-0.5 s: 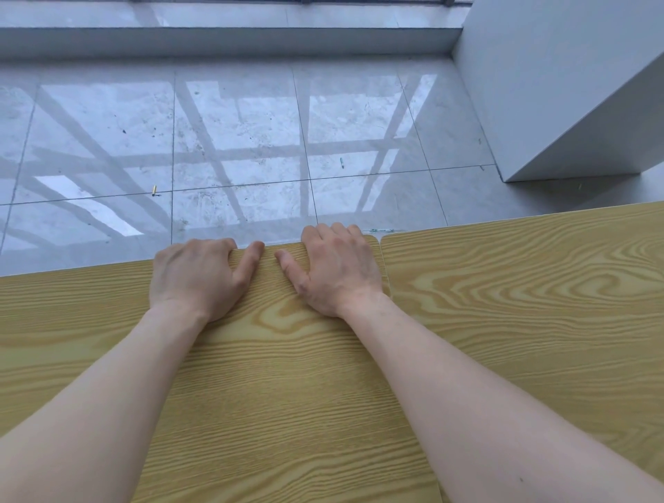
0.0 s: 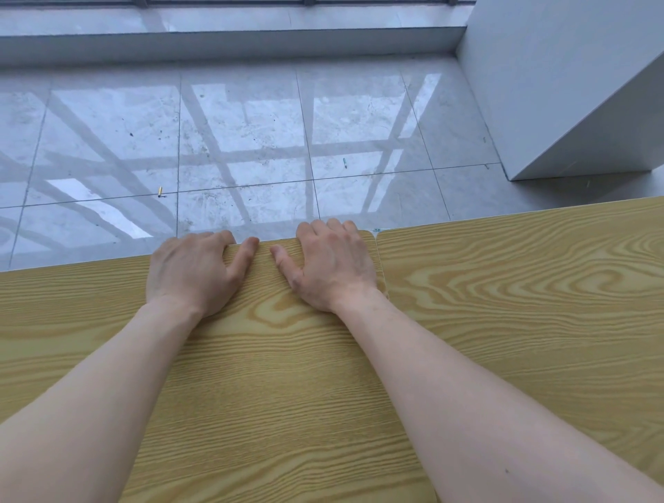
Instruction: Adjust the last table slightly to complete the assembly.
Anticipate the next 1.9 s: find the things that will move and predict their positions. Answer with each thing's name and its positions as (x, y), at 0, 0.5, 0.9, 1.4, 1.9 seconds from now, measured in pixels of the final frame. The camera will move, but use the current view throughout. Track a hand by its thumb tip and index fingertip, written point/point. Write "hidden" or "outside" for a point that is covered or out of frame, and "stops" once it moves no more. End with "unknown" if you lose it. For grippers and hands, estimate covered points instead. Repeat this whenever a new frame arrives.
yellow wood-grain table: (202, 430) (171, 470) stops
left hand: (251, 239)/(226, 261) (248, 312)/(228, 278) outside/(251, 467) outside outside
right hand: (278, 245)/(307, 246) (345, 287)/(359, 248) (397, 483)/(415, 417) outside outside

